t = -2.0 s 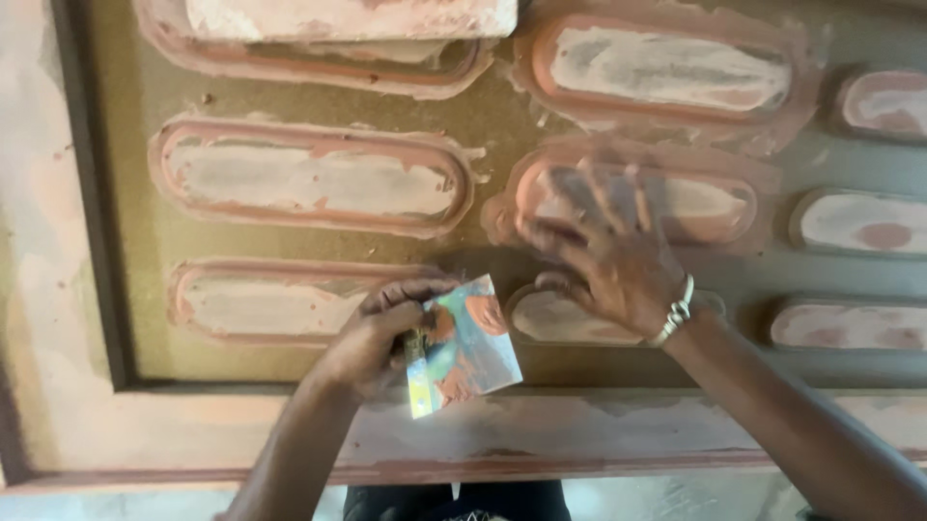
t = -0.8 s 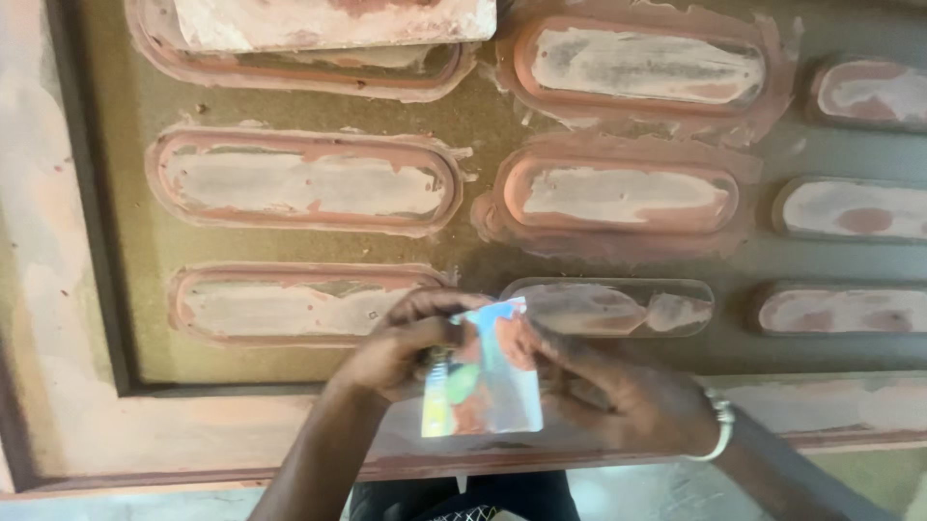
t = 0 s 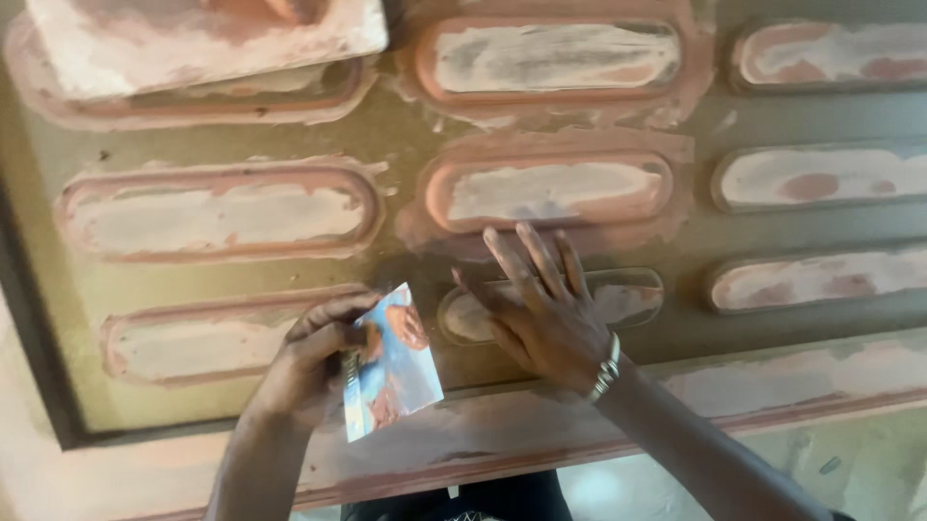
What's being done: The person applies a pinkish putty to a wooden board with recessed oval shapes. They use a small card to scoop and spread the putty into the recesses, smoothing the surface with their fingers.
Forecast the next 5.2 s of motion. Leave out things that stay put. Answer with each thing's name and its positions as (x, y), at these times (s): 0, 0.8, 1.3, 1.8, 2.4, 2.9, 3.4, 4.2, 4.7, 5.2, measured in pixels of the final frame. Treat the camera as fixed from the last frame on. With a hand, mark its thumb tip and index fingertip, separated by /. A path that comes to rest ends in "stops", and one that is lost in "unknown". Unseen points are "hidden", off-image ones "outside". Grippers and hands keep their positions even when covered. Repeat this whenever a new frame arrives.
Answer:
small shiny putty spreading card: (390, 362) (586, 385) (566, 360) (610, 245) outside outside outside outside outside outside
left hand: (363, 342)/(380, 310) (554, 349)/(575, 326) (531, 329)/(552, 300) (568, 283)/(559, 232) (114, 99)/(21, 18) (99, 60)/outside (93, 48)/outside (105, 62)/(67, 3) (101, 51)/outside (107, 54)/outside
right hand: (481, 331)/(461, 287) (701, 346)/(664, 286) (685, 179)/(656, 147) (648, 309)/(623, 267) outside outside outside outside outside outside

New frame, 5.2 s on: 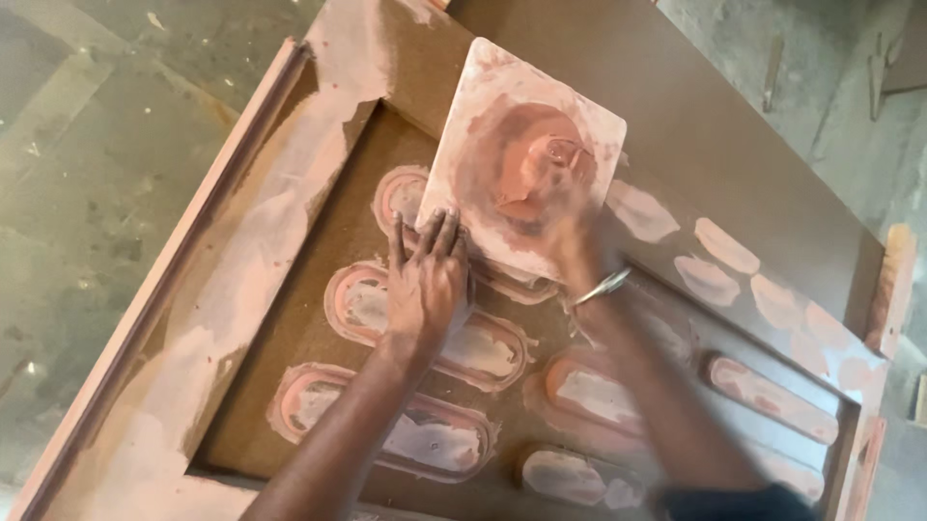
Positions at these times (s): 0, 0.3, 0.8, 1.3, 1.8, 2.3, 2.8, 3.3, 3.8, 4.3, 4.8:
small shiny putty spreading card: (558, 210) (572, 214) (518, 239) (530, 208) (618, 469) (626, 505) (630, 494) (658, 518) (651, 507) (566, 500) (562, 495)
left hand: (456, 260)/(455, 228) (460, 264)/(460, 231) (460, 263)/(465, 232) (473, 274)/(482, 235) (470, 290)/(473, 253) (536, 467)/(552, 422) (548, 471)/(560, 435) (550, 471)/(561, 437) (558, 517)/(575, 485) outside/(521, 513) outside
right hand: (551, 207)/(540, 184) (563, 243)/(555, 229) (521, 242)/(518, 225) (533, 221)/(534, 207) (641, 493)/(631, 468) (632, 519)/(620, 492) (643, 508)/(638, 485) outside/(676, 511) outside/(652, 500) (569, 498)/(554, 481) (584, 511)/(551, 501)

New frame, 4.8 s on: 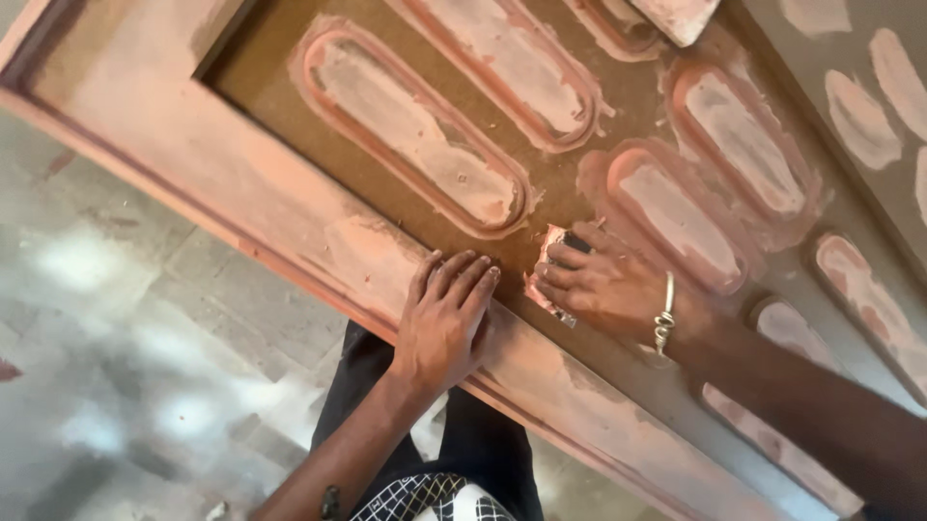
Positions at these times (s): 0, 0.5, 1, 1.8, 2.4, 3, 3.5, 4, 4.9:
small shiny putty spreading card: (553, 275) (537, 270) (533, 270) (586, 305) (673, 352) (655, 385) (663, 361) (627, 384) (689, 75)
left hand: (486, 312)/(493, 265) (486, 307)/(477, 266) (481, 307)/(475, 271) (545, 364)/(543, 319) (548, 373)/(561, 317) (550, 341)/(575, 304) (542, 355)/(573, 327) (595, 342)/(630, 323) (532, 245)/(569, 211)
right hand: (572, 295)/(539, 278) (582, 293)/(542, 299) (587, 299)/(559, 295) (635, 343)/(611, 334) (697, 381)/(670, 364) (634, 387)/(651, 372) (663, 364)/(667, 363) (624, 388)/(625, 390) (691, 95)/(685, 92)

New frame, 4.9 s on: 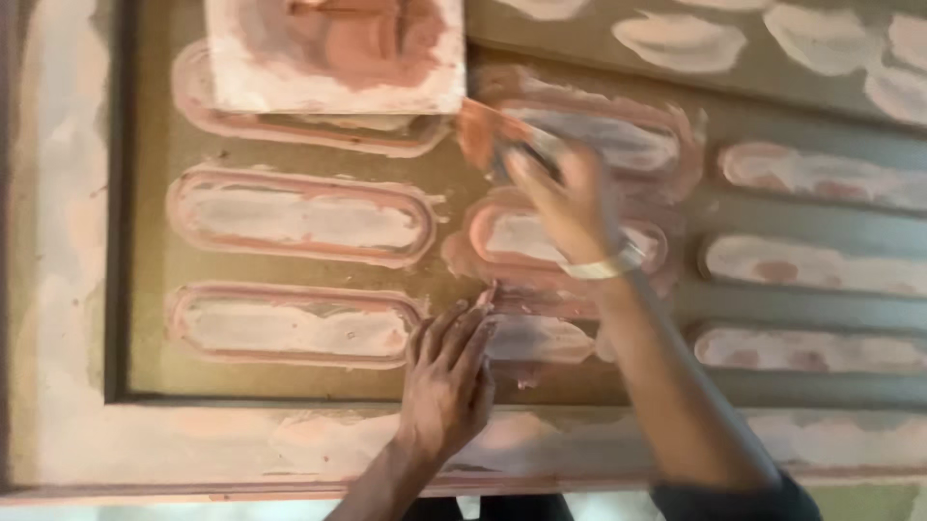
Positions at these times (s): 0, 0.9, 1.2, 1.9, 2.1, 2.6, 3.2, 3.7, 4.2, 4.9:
small shiny putty spreading card: (503, 140) (409, 276) (347, 330) (428, 369) (498, 407) (535, 442) (484, 435) (446, 485) (457, 452) (451, 468)
left hand: (479, 367)/(486, 323) (396, 304)/(402, 297) (328, 353)/(334, 334) (393, 367)/(405, 335) (468, 379)/(485, 354) (505, 411)/(530, 386) (451, 431)/(464, 393) (412, 484)/(425, 453) (422, 444)/(438, 415) (415, 449)/(434, 418)
right hand: (515, 157)/(512, 152) (502, 299)/(508, 268) (595, 333)/(614, 316) (503, 388)/(492, 321) (568, 404)/(518, 377) (620, 450)/(582, 415) (567, 427)/(521, 403) (439, 355)/(424, 283) (518, 411)/(496, 393) (511, 376)/(481, 362)

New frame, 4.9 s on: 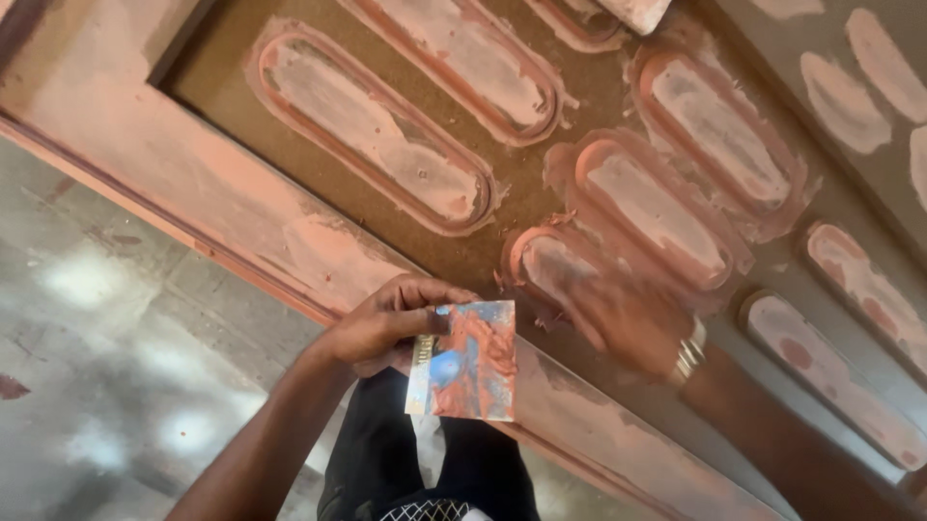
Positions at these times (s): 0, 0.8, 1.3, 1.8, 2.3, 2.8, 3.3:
small shiny putty spreading card: (463, 359) (527, 428) outside outside outside (536, 358) (600, 259)
left hand: (443, 320)/(473, 308) (499, 409)/(521, 386) (579, 481)/(607, 459) outside (593, 519)/(632, 491) (543, 313)/(560, 311) (620, 210)/(622, 223)
right hand: (565, 315)/(547, 285) (678, 361)/(610, 353) outside/(660, 520) outside (699, 505)/(715, 442) (619, 368)/(651, 317) (620, 316)/(655, 279)

